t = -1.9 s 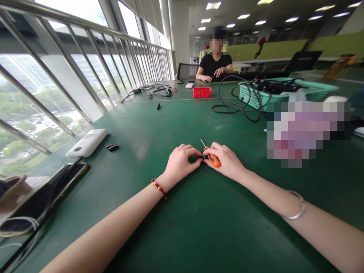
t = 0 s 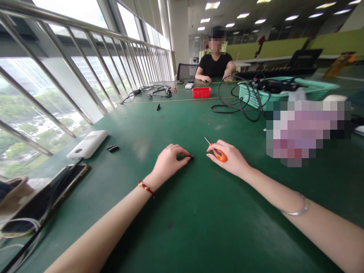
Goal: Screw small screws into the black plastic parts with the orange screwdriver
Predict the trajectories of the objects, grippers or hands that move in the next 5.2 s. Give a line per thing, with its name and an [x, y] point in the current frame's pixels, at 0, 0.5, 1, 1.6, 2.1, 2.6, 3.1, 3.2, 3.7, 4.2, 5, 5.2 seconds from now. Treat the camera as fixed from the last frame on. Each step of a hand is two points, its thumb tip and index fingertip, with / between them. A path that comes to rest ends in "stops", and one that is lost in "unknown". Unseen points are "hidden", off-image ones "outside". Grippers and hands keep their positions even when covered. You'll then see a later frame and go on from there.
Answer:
small black plastic part: [191, 156] [201, 159] [201, 163] [201, 160] [200, 160] [157, 153] [138, 152] stops
left hand: [186, 156]/[186, 156] [198, 160]/[199, 160] [200, 165]/[200, 165] [199, 164]/[199, 164] [196, 163]/[198, 164] [157, 157]/[156, 158] [139, 155]/[136, 158] [138, 155]/[135, 158] [137, 155]/[135, 158] [137, 155]/[134, 157] [136, 150]/[132, 152] [137, 151]/[132, 152]

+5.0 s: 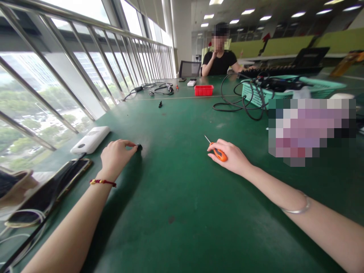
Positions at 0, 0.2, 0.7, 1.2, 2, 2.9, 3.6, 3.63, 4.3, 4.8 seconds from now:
orange screwdriver: [217, 151] [217, 151] [217, 151] [217, 151] [217, 151] [229, 135] [234, 134] [234, 135] [229, 131] [229, 133]
small black plastic part: [139, 147] [140, 147] [140, 146] [140, 146] [140, 146] [208, 159] [206, 158] stops
left hand: [138, 147]/[134, 148] [139, 147]/[134, 148] [138, 147]/[139, 145] [141, 146]/[141, 145] [140, 146]/[140, 146] [207, 160]/[212, 156] [205, 161]/[206, 160] stops
right hand: [211, 156]/[210, 153] [211, 156]/[210, 154] [211, 156]/[210, 154] [211, 156]/[210, 154] [211, 156]/[210, 154] [220, 135]/[225, 135] [226, 132]/[235, 138] [226, 132]/[235, 138] [222, 133]/[230, 126] [220, 129]/[227, 127]

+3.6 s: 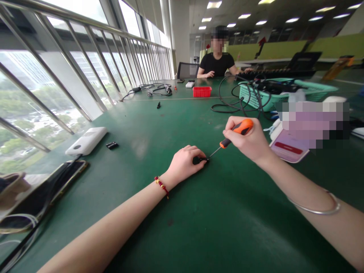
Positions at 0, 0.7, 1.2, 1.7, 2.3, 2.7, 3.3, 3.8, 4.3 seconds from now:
orange screwdriver: [233, 136] [228, 133] [228, 135] [228, 133] [222, 129] [221, 124] [223, 123] [222, 121] [220, 126]
small black plastic part: [205, 159] [206, 159] [204, 159] [204, 158] [203, 153] [202, 152] [203, 149] stops
left hand: [204, 162]/[205, 161] [204, 162]/[204, 161] [202, 161]/[203, 160] [201, 162]/[203, 160] [200, 156]/[202, 155] [200, 153]/[202, 152] stops
right hand: [225, 133]/[234, 140] [221, 134]/[229, 127] [219, 130]/[226, 128] [221, 129]/[226, 127] [217, 133]/[221, 128] [212, 119]/[220, 124] [217, 122]/[222, 121] [215, 121]/[219, 119] [212, 123]/[218, 122]

